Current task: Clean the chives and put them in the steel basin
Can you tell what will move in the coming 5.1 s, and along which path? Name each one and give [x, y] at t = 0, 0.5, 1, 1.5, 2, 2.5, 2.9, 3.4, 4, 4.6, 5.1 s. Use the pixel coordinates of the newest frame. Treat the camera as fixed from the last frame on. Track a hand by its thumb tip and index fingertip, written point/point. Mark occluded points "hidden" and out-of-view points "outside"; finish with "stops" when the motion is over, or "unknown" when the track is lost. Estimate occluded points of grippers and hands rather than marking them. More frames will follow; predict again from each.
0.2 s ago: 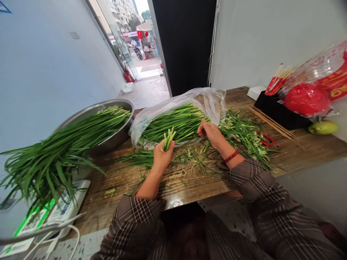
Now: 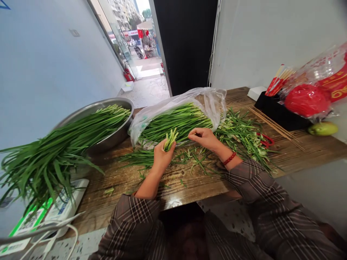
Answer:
small bunch of green chives: [168, 143] [175, 146] [170, 144] [173, 143] [169, 142] [167, 141] [168, 129] [181, 139] [175, 137] [176, 138] [180, 141]
left hand: [174, 142]/[175, 144] [180, 146]/[181, 147] [178, 144]/[179, 148] [180, 144]/[180, 146] [176, 143]/[175, 143] [174, 141]/[176, 141] [176, 130]/[179, 130] [188, 140]/[188, 145] [185, 138]/[183, 145] [187, 139]/[187, 138] [185, 141]/[185, 144]
right hand: [188, 136]/[189, 136] [185, 139]/[186, 142] [189, 135]/[189, 136] [183, 135]/[184, 138] [208, 118]/[205, 120] [204, 122]/[203, 123] [202, 124]/[201, 121] [194, 130]/[192, 126] [200, 130]/[196, 122] [192, 136]/[193, 137] [198, 122]/[199, 129]

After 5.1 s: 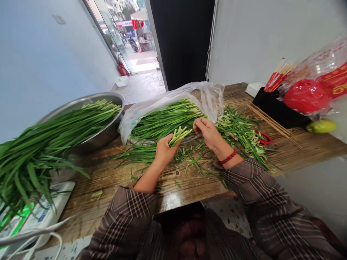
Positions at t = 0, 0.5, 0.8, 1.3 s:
right hand: [194, 120]/[195, 127] [185, 136]/[185, 133] [187, 136]/[184, 137] [209, 113]/[207, 125]

